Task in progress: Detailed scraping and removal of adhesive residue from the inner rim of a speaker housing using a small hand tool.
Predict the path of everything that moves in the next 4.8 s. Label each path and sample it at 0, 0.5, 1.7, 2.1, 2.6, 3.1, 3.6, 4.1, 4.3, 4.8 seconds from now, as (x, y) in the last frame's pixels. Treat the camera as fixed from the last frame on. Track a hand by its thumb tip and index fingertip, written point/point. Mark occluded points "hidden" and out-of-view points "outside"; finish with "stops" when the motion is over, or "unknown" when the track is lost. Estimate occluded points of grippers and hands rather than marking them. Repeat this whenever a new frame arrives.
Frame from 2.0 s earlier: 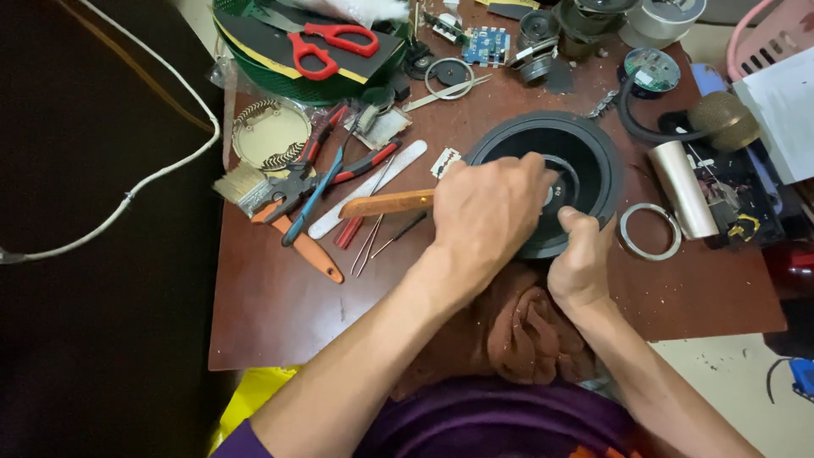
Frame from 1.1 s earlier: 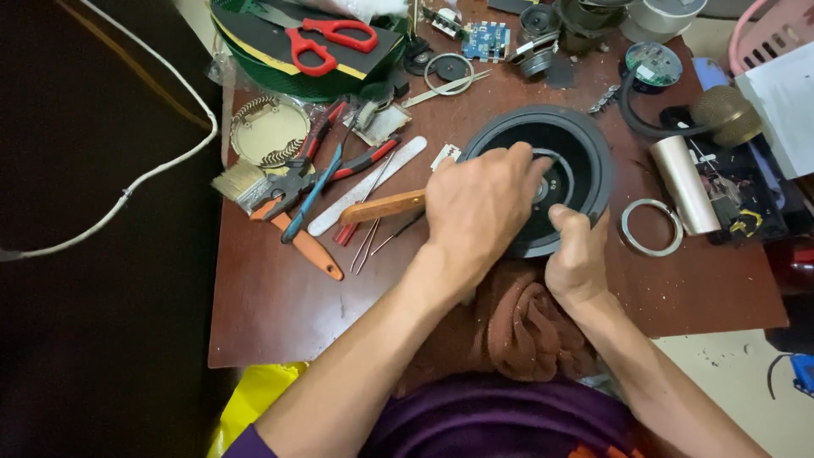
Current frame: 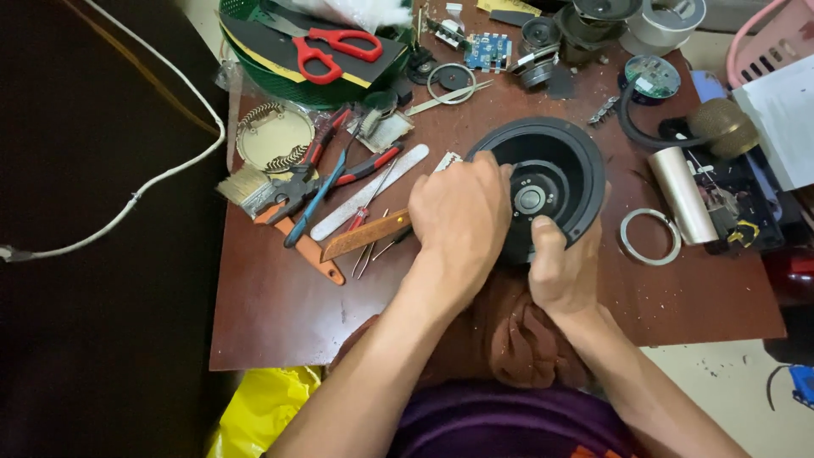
round black speaker housing: (535, 188) (527, 187) (531, 186) (524, 182) (524, 186) (519, 185) (516, 178) (512, 160) stops
wooden-handled knife: (417, 214) (425, 213) (424, 214) (415, 219) (425, 222) (402, 222) (393, 215) (398, 206) (404, 199) (394, 200)
left hand: (506, 174)/(482, 182) (520, 175)/(497, 178) (518, 170)/(492, 181) (501, 174)/(477, 187) (509, 173)/(485, 187) (488, 182)/(463, 187) (476, 181)/(456, 187) (462, 171)/(459, 181) (473, 163)/(463, 169) (451, 178)/(453, 185)
right hand: (549, 211)/(534, 183) (528, 218)/(547, 183) (532, 209)/(543, 174) (518, 210)/(531, 167) (519, 212)/(533, 170) (519, 213)/(535, 172) (528, 197)/(532, 157) (530, 153)/(522, 128) stops

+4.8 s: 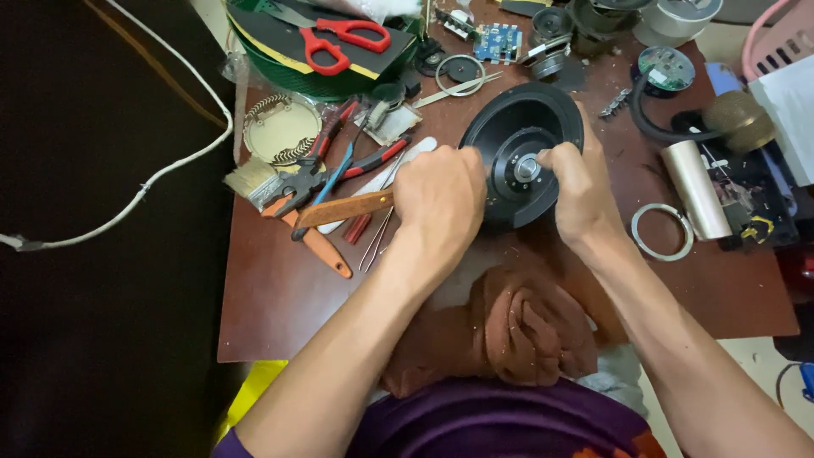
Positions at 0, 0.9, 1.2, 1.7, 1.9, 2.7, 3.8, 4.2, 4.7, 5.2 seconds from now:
round black speaker housing: (523, 155) (550, 158) (546, 155) (569, 168) (565, 174) (554, 169) (549, 168) (549, 167) (548, 163) (540, 141)
wooden-handled knife: (399, 195) (424, 220) (405, 217) (415, 206) (402, 202) (412, 183) (383, 194) (384, 169) (394, 186) (394, 186)
left hand: (457, 172)/(459, 180) (480, 177)/(476, 170) (460, 171)/(455, 176) (491, 185)/(484, 200) (478, 195)/(486, 209) (479, 192)/(487, 194) (461, 175)/(459, 193) (459, 155)/(457, 172) (469, 179)/(458, 193) (463, 175)/(454, 182)
right hand: (542, 151)/(533, 119) (613, 148)/(589, 142) (617, 132)/(593, 131) (593, 164)/(590, 129) (596, 175)/(576, 143) (592, 162)/(562, 132) (591, 162)/(563, 140) (590, 161)/(566, 137) (591, 152)/(568, 151) (541, 175)/(575, 128)

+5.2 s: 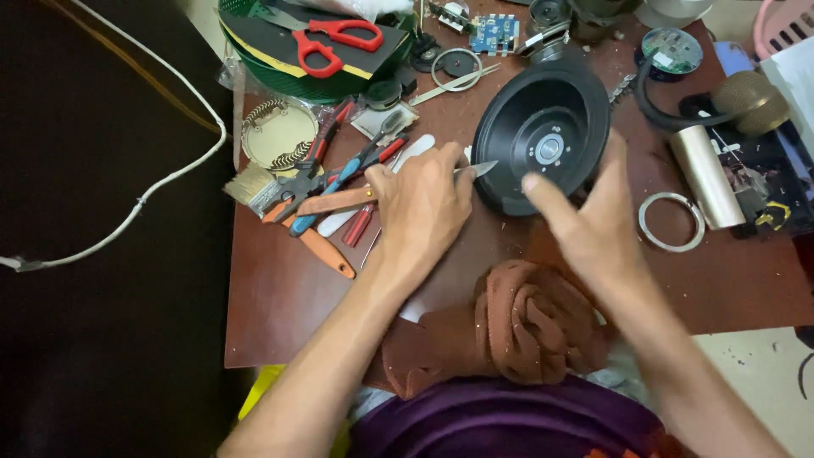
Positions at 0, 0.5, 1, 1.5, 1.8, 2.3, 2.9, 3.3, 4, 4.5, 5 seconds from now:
round black speaker housing: (541, 137) (545, 147) (542, 143) (549, 157) (571, 154) (564, 162) (568, 159) (567, 160) (559, 152) (562, 169) (550, 160)
wooden-handled knife: (394, 188) (390, 192) (389, 193) (386, 185) (381, 187) (377, 179) (386, 209) (400, 207) (398, 175) (390, 147) (385, 156)
left hand: (464, 174)/(455, 181) (470, 172)/(455, 177) (474, 181)/(457, 186) (471, 159)/(452, 178) (461, 155)/(449, 178) (466, 149)/(459, 178) (464, 159)/(454, 185) (489, 189)/(457, 192) (436, 169)/(440, 166) (488, 117)/(434, 88) (460, 117)/(454, 145)
right hand: (542, 172)/(577, 123) (559, 196)/(577, 142) (570, 169)/(576, 124) (580, 170)/(571, 145) (605, 181)/(604, 179) (607, 184)/(619, 149) (612, 188)/(646, 127) (518, 191)/(535, 192) (500, 176)/(520, 184) (578, 153)/(619, 105) (613, 101)/(598, 122)

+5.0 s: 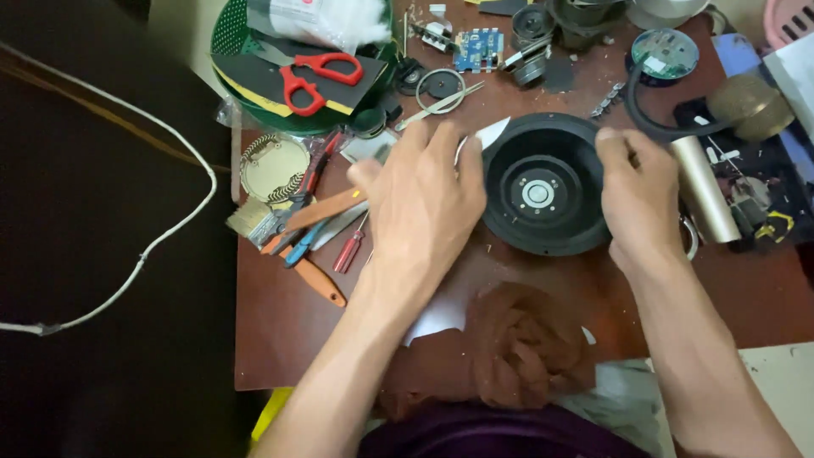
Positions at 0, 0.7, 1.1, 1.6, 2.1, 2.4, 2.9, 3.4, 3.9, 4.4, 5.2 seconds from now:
round black speaker housing: (549, 183) (567, 198) (555, 200) (541, 202) (534, 205) (533, 204) (532, 204) (578, 199) (583, 197) (580, 196) (563, 203)
wooden-handled knife: (396, 177) (391, 213) (389, 214) (379, 228) (382, 276) (382, 290) (383, 293) (399, 268) (407, 265) (412, 276) (404, 286)
double-edged razor blade: (463, 178) (463, 178) (463, 178) (463, 178) (463, 178) (463, 178) (463, 178) (463, 178) (463, 178) (463, 178) (466, 162)
left hand: (466, 144)/(460, 169) (445, 185)/(454, 185) (446, 183)/(456, 185) (449, 189)/(456, 193) (440, 232)/(448, 224) (440, 251)/(448, 243) (442, 258)/(446, 255) (469, 209)/(454, 219) (471, 205)/(460, 213) (478, 212)/(460, 209) (463, 172)/(457, 159)
right hand: (610, 132)/(596, 149) (629, 163)/(630, 169) (610, 159)/(615, 168) (584, 162)/(595, 166) (574, 157)/(589, 164) (574, 156)/(588, 165) (578, 158)/(591, 173) (654, 186)/(644, 192) (655, 185)/(643, 187) (646, 182)/(642, 190) (621, 188)/(634, 190)

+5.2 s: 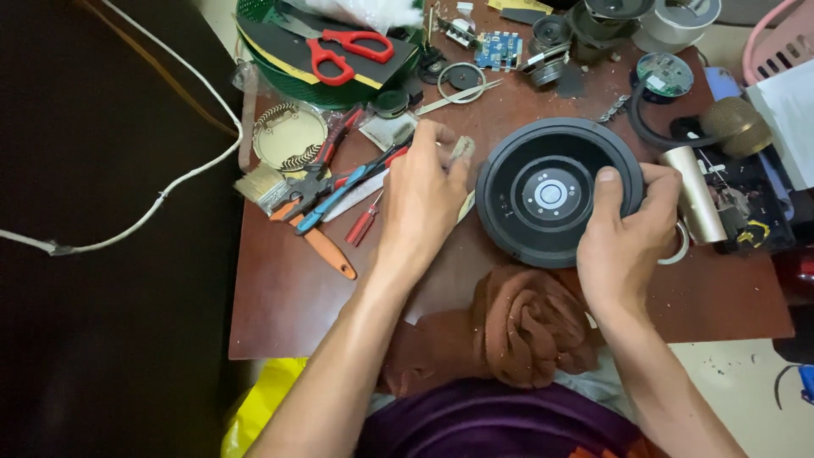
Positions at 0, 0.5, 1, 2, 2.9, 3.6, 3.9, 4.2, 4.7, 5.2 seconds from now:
round black speaker housing: (558, 192) (551, 193) (541, 193) (542, 191) (566, 190) (551, 192) (551, 193) (538, 196) (538, 198) (545, 200)
double-edged razor blade: (462, 150) (484, 151) (468, 165) (465, 209) (486, 179) (480, 159) (478, 164) (468, 183) (464, 202) (471, 209)
left hand: (458, 161)/(452, 147) (482, 158)/(468, 165) (454, 174)/(452, 182) (459, 214)/(459, 229) (477, 183)/(479, 198) (476, 164)/(462, 176) (475, 168)/(460, 182) (468, 186)/(457, 198) (463, 204)/(463, 222) (466, 213)/(472, 229)
right hand: (616, 177)/(629, 179) (599, 173)/(620, 174) (582, 165)/(601, 169) (593, 168)/(614, 170) (636, 186)/(635, 237) (599, 185)/(625, 231) (588, 197)/(609, 149) (581, 208)/(583, 162) (583, 214)/(587, 176) (591, 220)/(598, 184)

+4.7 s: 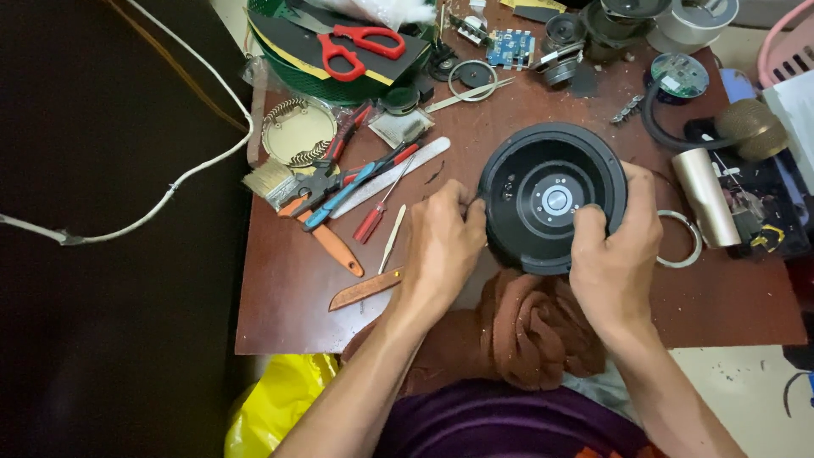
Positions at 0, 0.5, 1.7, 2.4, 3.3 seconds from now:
round black speaker housing: (552, 197) (559, 199) (591, 194) (600, 198) (600, 198)
double-edged razor blade: (476, 200) (483, 207) (511, 221) (528, 206) (527, 202)
left hand: (475, 202)/(474, 220) (478, 211)/(484, 227) (512, 224)/(511, 241) (531, 207)/(527, 226) (530, 208)/(528, 219)
right hand: (598, 214)/(603, 175) (607, 220)/(614, 184) (635, 222)/(656, 206) (638, 229)/(665, 196) (643, 222)/(696, 184)

